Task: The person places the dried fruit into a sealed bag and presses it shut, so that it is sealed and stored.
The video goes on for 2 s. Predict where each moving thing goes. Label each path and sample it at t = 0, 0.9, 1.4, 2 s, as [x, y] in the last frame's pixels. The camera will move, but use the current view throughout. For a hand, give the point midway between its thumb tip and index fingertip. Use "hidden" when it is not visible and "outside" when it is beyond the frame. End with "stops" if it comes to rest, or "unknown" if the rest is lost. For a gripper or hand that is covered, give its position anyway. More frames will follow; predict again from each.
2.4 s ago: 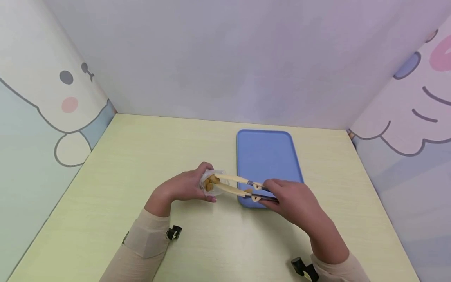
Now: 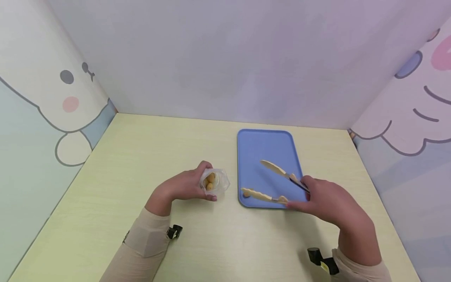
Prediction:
brown dried fruit: [247, 193] [248, 192] [252, 187] [254, 185]

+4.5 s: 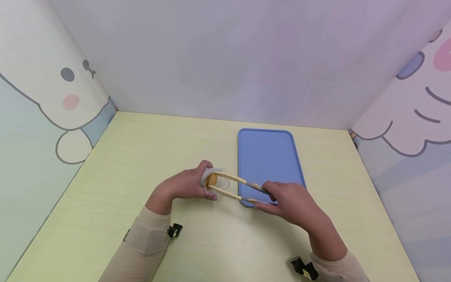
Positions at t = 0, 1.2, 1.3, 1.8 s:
yellow-tipped metal tongs: [248, 191] [238, 192] [238, 192] hidden
right hand: [264, 205] [252, 206] [252, 206] unknown

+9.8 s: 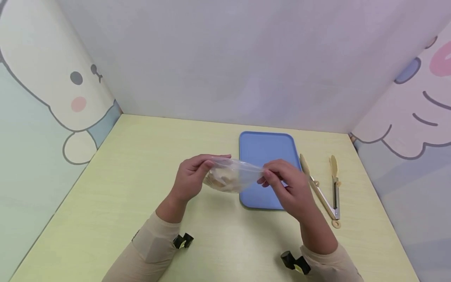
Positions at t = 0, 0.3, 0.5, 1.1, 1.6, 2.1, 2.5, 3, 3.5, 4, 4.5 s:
clear zip bag with dried fruit: [232, 175] [222, 173] [221, 173] [224, 177] [229, 178] [231, 191] [240, 200] [240, 211] [240, 211] [241, 209] [241, 204]
left hand: [218, 162] [198, 153] [194, 152] [196, 154] [205, 161] [219, 171] [223, 192] [228, 202] [231, 203] [228, 199] [223, 192]
right hand: [263, 176] [242, 195] [238, 206] [244, 206] [247, 199] [249, 193] [259, 202] [252, 204] [245, 208] [262, 205] [272, 194]

